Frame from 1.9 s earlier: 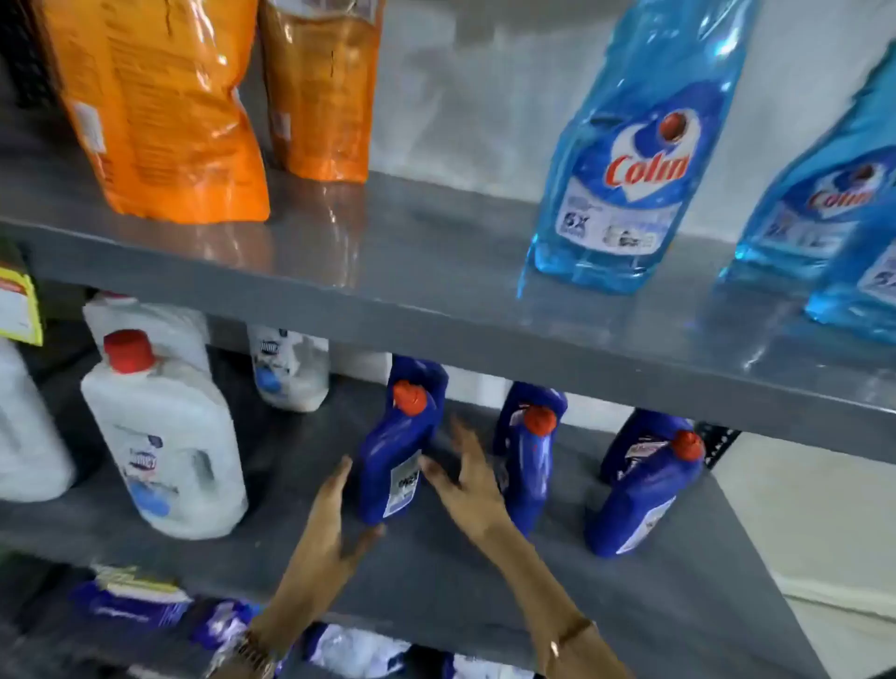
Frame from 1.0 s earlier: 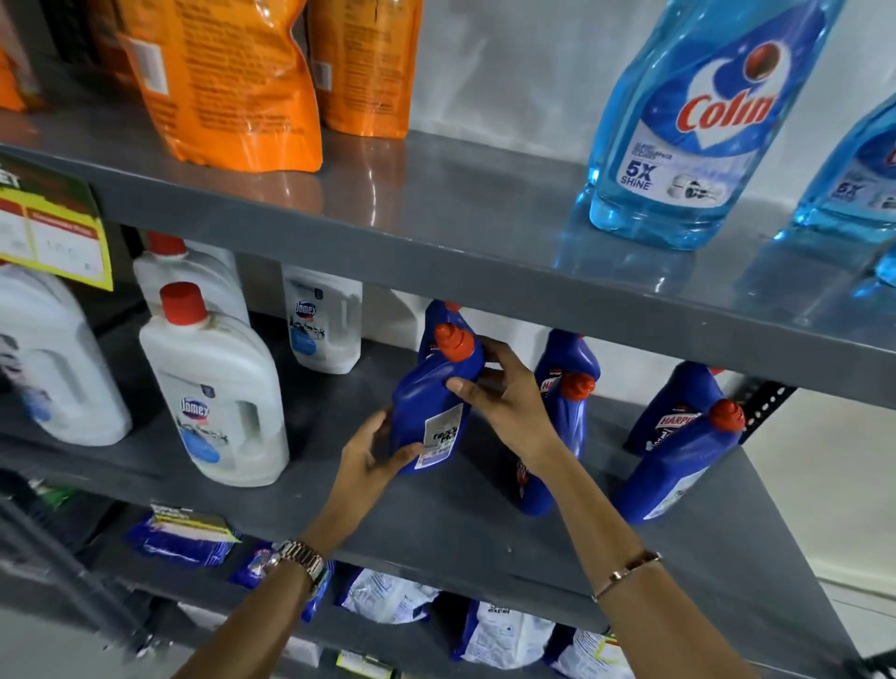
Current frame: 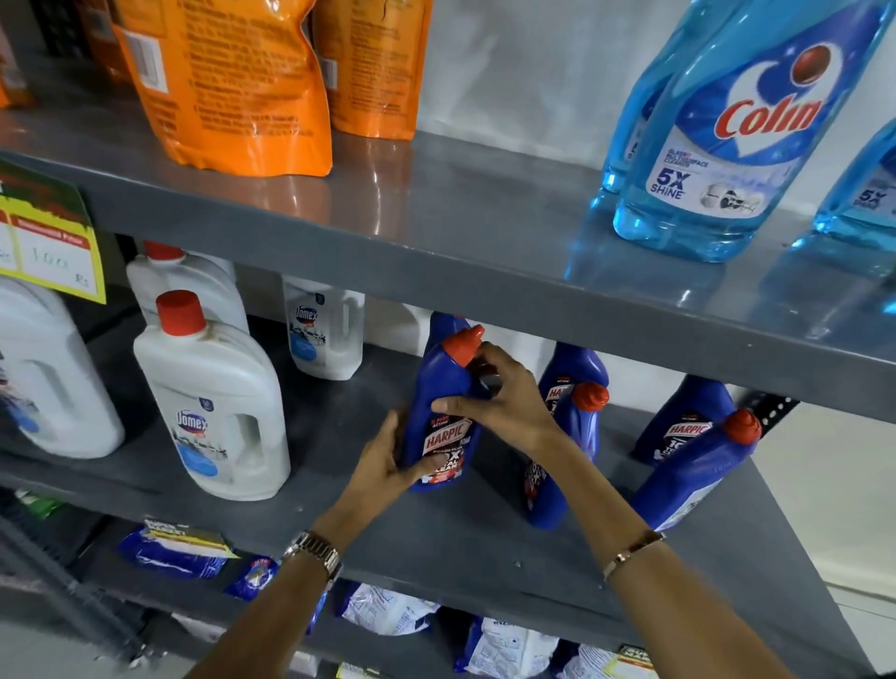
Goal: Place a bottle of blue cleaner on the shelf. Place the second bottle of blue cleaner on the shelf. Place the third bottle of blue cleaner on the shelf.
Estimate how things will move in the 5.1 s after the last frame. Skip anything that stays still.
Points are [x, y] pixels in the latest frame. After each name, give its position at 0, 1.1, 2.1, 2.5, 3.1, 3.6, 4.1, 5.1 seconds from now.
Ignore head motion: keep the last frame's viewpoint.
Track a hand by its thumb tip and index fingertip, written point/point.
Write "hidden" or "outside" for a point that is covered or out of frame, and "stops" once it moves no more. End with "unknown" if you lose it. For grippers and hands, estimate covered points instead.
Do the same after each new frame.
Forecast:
blue Harpic bottle with red cap: [441, 412] [442, 431] stops
blue Harpic bottle with red cap: [567, 448] [561, 453] [591, 457] [605, 445] [591, 452] [578, 459] stops
blue Harpic bottle with red cap: [692, 472] [692, 472] [692, 472] [692, 472] [692, 472] [692, 472] [684, 475] [737, 486]
left hand: [448, 463]/[427, 419] [600, 527]/[529, 460] [630, 538]/[542, 452] [621, 492]/[584, 424] [589, 476]/[575, 427] [581, 489]/[560, 435] [705, 549]/[661, 476] [759, 538]/[691, 460]
right hand: [435, 403]/[450, 361] [587, 429]/[607, 385] [620, 410]/[639, 398] [617, 419]/[644, 431] [584, 442]/[615, 411] [576, 453]/[597, 420] [706, 473]/[733, 432] [762, 467]/[826, 462]

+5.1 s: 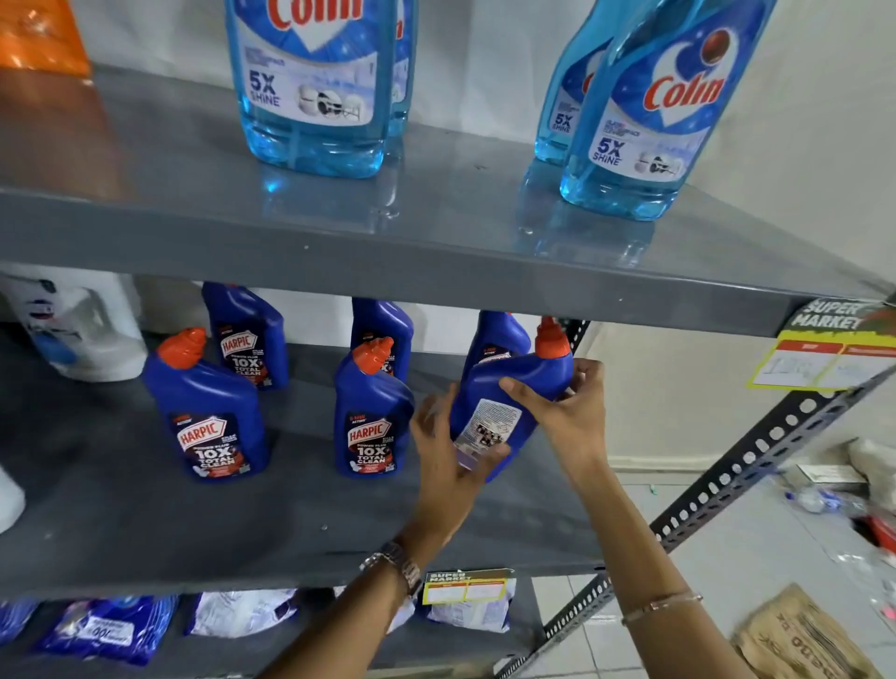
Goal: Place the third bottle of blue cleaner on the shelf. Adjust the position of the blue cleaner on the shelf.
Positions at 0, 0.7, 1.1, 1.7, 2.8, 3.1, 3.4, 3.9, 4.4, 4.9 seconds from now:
blue Harpic bottle with red cap: [206, 410] [206, 410] [206, 410] [206, 410] [197, 457] [197, 457] [199, 456] [190, 457] stops
blue Harpic bottle with red cap: [371, 412] [371, 412] [371, 412] [371, 412] [371, 412] [371, 412] [371, 412] [371, 412] [372, 409] [366, 445]
blue Harpic bottle with red cap: [504, 403] [504, 404] [488, 420] stops
left hand: [511, 444]/[460, 388] [513, 453]/[492, 403] [479, 456]/[466, 413] [186, 474]/[145, 459] [177, 495]/[167, 461] [176, 497]/[165, 462] [175, 498]/[165, 464] [215, 559]/[201, 525] [357, 430]/[341, 415] [345, 467]/[330, 445]
right hand: [503, 380]/[555, 365] [489, 406]/[510, 365] [462, 399]/[504, 379] [292, 497]/[284, 472] [242, 479]/[251, 454] [243, 481]/[251, 452] [238, 481]/[249, 452] [321, 486]/[335, 465] [388, 431]/[401, 407] [386, 469]/[403, 440]

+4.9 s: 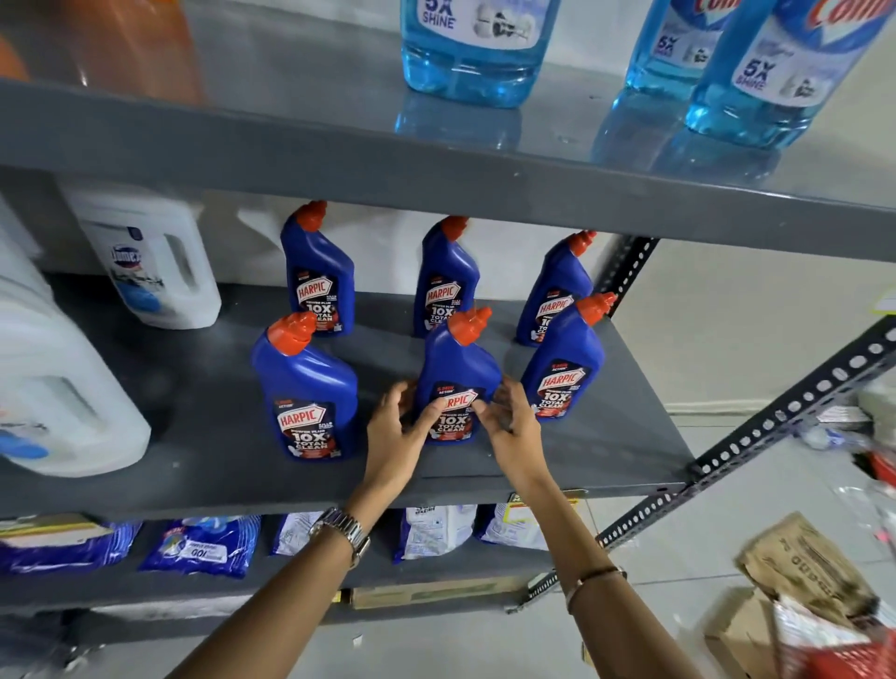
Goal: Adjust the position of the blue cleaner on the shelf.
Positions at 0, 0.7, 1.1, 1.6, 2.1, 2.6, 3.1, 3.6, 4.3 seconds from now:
blue Harpic bottle with red cap: [455, 381] [454, 396] [454, 396] [454, 396] [454, 396] [454, 396] [454, 396] [454, 396] [473, 396]
blue Harpic bottle with red cap: [564, 361] [564, 361] [563, 361] [564, 365] [571, 404] [569, 405] [597, 406] stops
left hand: [440, 401]/[419, 382] [453, 454]/[429, 428] [554, 393]/[524, 352] [545, 385]/[531, 371] [552, 437]/[538, 408] [548, 438]/[530, 421] [574, 435]/[552, 415] [473, 480]/[451, 460] [452, 427]/[433, 405]
right hand: [476, 403]/[486, 377] [507, 427]/[524, 398] [580, 378]/[602, 353] [584, 378]/[599, 354] [596, 423]/[608, 389] [600, 427]/[595, 406] [628, 424]/[625, 406] [514, 484]/[523, 446] [495, 426]/[496, 399]

